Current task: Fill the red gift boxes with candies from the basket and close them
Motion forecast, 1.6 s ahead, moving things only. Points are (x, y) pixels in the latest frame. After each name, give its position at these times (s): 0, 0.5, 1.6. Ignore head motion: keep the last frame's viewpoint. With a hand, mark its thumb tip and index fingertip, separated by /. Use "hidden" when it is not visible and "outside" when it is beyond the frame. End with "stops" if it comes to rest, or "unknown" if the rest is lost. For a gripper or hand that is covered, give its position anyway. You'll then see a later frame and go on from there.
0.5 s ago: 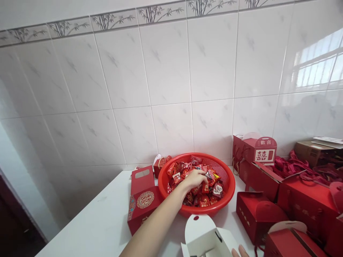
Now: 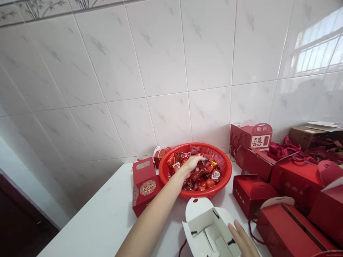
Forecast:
left hand: (206, 156)/(206, 160) (207, 156)/(208, 161) (208, 162)/(206, 162)

